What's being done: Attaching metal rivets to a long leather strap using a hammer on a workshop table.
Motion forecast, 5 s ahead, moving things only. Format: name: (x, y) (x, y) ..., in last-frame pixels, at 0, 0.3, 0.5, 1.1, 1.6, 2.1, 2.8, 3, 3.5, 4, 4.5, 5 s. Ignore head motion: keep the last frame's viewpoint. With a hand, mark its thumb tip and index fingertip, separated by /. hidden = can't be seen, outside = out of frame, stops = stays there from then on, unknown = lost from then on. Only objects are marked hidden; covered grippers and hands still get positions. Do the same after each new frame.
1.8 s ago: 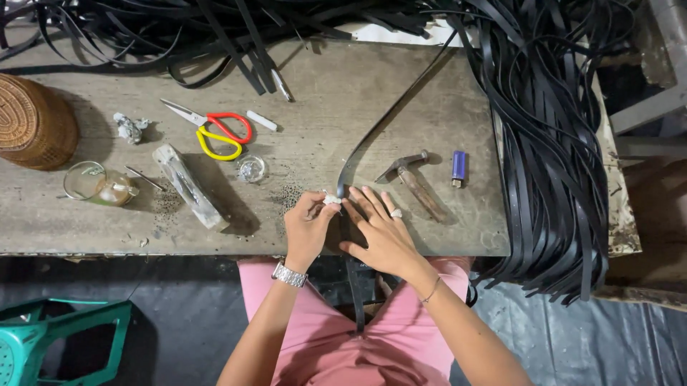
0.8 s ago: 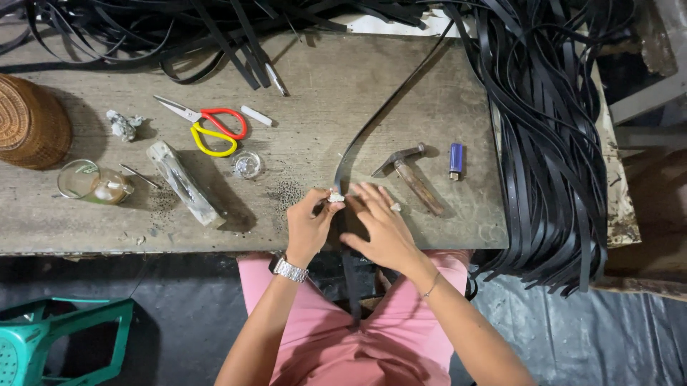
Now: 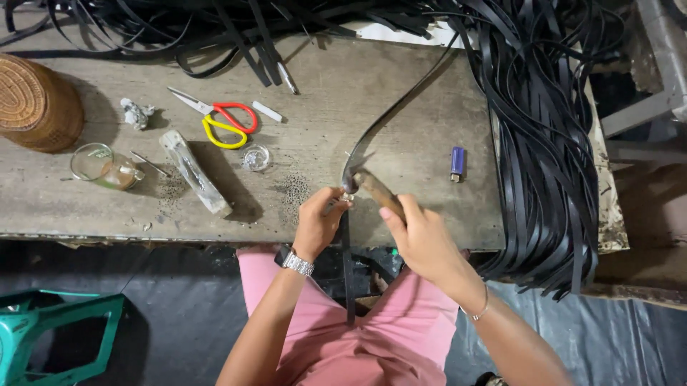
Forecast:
wooden-handled hammer: (376, 191) (396, 193) (378, 189) (411, 182) stops
metal punch with white wrapping: (347, 197) (345, 197) (345, 197) (337, 192) (321, 260) (292, 246) (343, 263) (344, 261) (331, 204) (337, 200) (342, 197) (342, 197)
long black leather strap: (350, 166) (350, 166) (350, 166) (350, 166) (350, 166) (327, 186) (366, 189) (378, 186) (393, 177) (394, 205) (365, 188) (314, 69)
left hand: (350, 202)/(344, 194) (351, 203)/(344, 196) (349, 201)/(342, 194) (342, 194)/(337, 191) (334, 261)/(330, 276) (317, 243)/(302, 251) (361, 268)/(352, 270) (360, 268)/(352, 268) (328, 204)/(342, 213) (382, 210)/(384, 165) (334, 138)/(344, 145) outside
right hand: (381, 214)/(393, 202) (388, 222)/(402, 213) (386, 209)/(389, 203) (337, 223)/(347, 192) (353, 220)/(351, 193) (323, 255)/(317, 222) (376, 209)/(358, 190) (388, 199)/(372, 176) (410, 192)/(391, 163) (415, 230)/(391, 214) (533, 267)/(543, 274) (503, 93)/(500, 94)

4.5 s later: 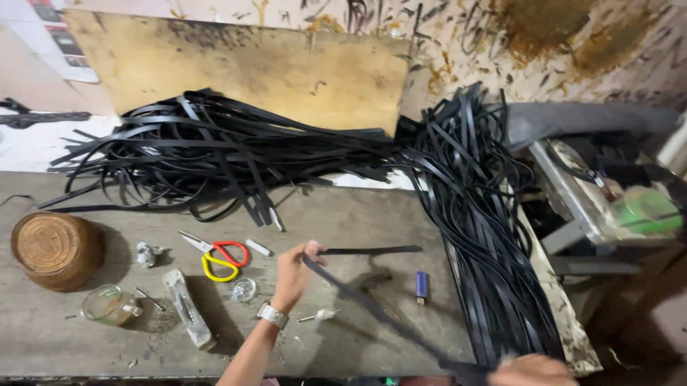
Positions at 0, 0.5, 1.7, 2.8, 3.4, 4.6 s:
metal punch with white wrapping: (321, 315) (321, 315) (321, 315) (321, 315) (321, 315) (325, 279)
long black leather strap: (349, 289) (295, 197) hidden hidden hidden hidden
long black leather strap: hidden hidden hidden (477, 354) (365, 256) (330, 253)
left hand: (313, 247)/(323, 252) (152, 151)/(165, 162) (441, 356)/(453, 353) (464, 361)/(469, 354) (357, 349)/(363, 358) (317, 280)/(318, 273)
right hand: (524, 362)/(537, 371) (429, 206)/(427, 206) (485, 355)/(489, 345) (480, 337)/(477, 327) (365, 219)/(355, 213) (337, 310)/(334, 282)

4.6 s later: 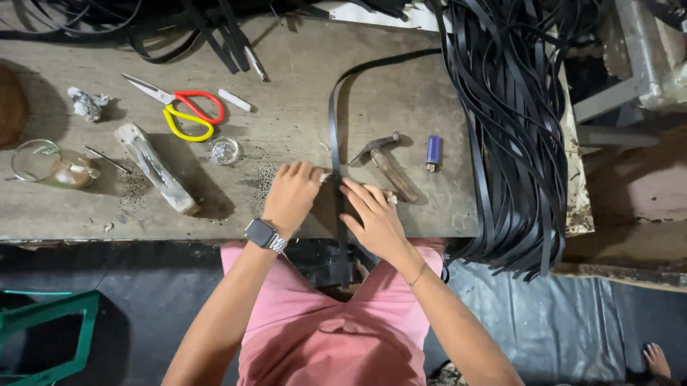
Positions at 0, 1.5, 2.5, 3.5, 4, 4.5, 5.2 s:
wooden-handled hammer: (388, 167) (388, 167) (388, 167) (393, 168) (386, 200) (402, 166) (400, 166)
metal punch with white wrapping: (323, 176) (325, 186) (327, 188) (339, 198) (338, 198) (339, 200) (308, 181)
left hand: (316, 179)/(318, 171) (324, 187)/(319, 173) (323, 188)/(322, 177) (336, 202)/(341, 185) (335, 203)/(340, 185) (336, 203)/(341, 185) (310, 183)/(309, 173)
right hand: (341, 214)/(338, 184) (332, 222)/(331, 186) (332, 223)/(332, 188) (394, 185)/(404, 194) (389, 226)/(396, 223) (401, 183)/(418, 175) (332, 222)/(336, 197)

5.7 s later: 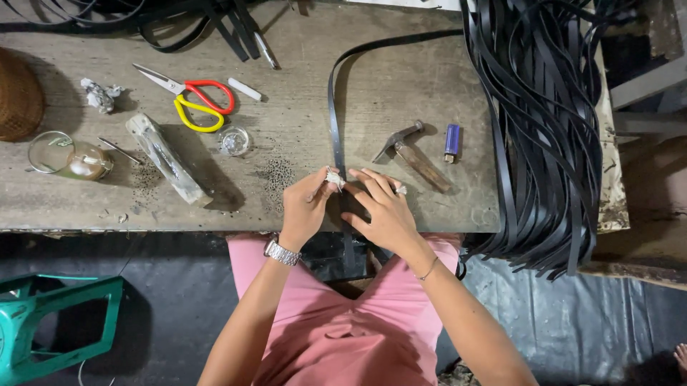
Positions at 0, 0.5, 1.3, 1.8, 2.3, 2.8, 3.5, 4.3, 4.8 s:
wooden-handled hammer: (414, 157) (414, 157) (388, 187) (377, 191) (405, 156) (413, 158) (413, 158) (411, 158) (391, 184)
metal punch with white wrapping: (334, 179) (340, 182) (346, 188) (347, 189) (345, 190) (321, 172) (333, 177) (342, 187) (342, 187)
left hand: (334, 183)/(328, 161) (338, 186)/(336, 167) (345, 193)/(347, 176) (344, 193)/(349, 174) (342, 192)/(347, 175) (319, 177)/(314, 159) (334, 181)/(329, 165) (338, 189)/(342, 173) (340, 191)/(343, 175)
right hand: (339, 215)/(343, 183) (340, 216)/(346, 187) (383, 206)/(390, 187) (379, 211)/(387, 191) (398, 169)/(406, 153) (337, 213)/(342, 181) (336, 215)/(343, 184) (406, 173)/(424, 167) (390, 202)/(395, 196)

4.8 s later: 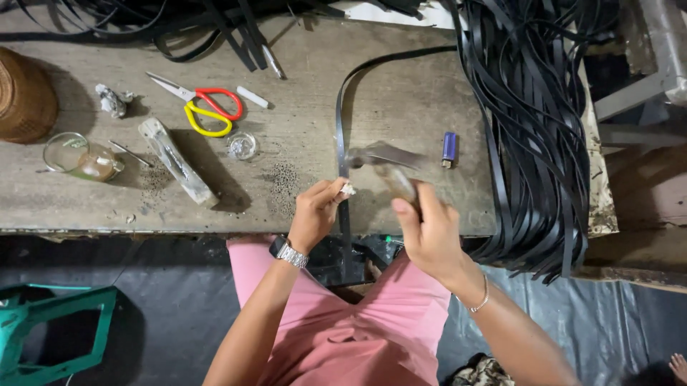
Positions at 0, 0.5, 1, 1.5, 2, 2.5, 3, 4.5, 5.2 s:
wooden-handled hammer: (397, 182) (410, 162) (413, 165) (413, 165) (413, 165) (410, 157) (411, 177) (413, 157) (413, 157)
metal punch with white wrapping: (347, 190) (347, 190) (335, 184) (332, 178) (339, 184) (343, 185) (345, 186) (332, 176) (340, 183)
left hand: (345, 193)/(348, 178) (344, 193)/(347, 178) (336, 188)/(332, 172) (332, 183)/(326, 165) (336, 187)/(335, 172) (342, 188)/(344, 172) (344, 191)/(346, 177) (331, 180)/(324, 162) (337, 187)/(336, 169)
right hand: (396, 199)/(399, 195) (407, 174)/(422, 164) (339, 212)/(343, 182) (337, 218)/(343, 184) (339, 220)/(346, 187) (408, 171)/(422, 166) (408, 195)/(411, 182) (336, 218)/(343, 184) (391, 179)/(397, 165)

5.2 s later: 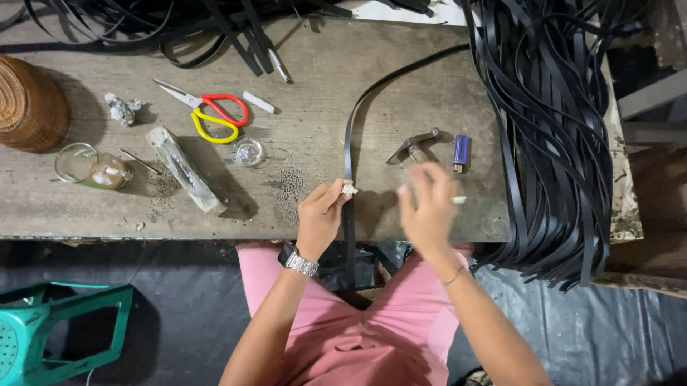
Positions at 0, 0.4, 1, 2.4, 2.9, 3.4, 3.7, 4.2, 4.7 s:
wooden-handled hammer: (422, 160) (423, 161) (410, 193) (421, 166) (421, 166) (418, 164) (399, 183) (385, 191) (418, 165)
left hand: (345, 192)/(345, 174) (345, 195)/(351, 176) (352, 197)/(356, 180) (338, 188)/(330, 168) (341, 190)/(337, 174) (347, 193)/(351, 178) (350, 194)/(354, 179) (349, 194)/(354, 179) (347, 192)/(348, 176)
right hand: (401, 184)/(408, 169) (418, 180)/(429, 173) (405, 216)/(409, 202) (345, 224)/(353, 190) (345, 224)/(354, 191) (419, 178)/(431, 169) (399, 206)/(408, 193) (380, 218)/(392, 196) (414, 182)/(419, 163)

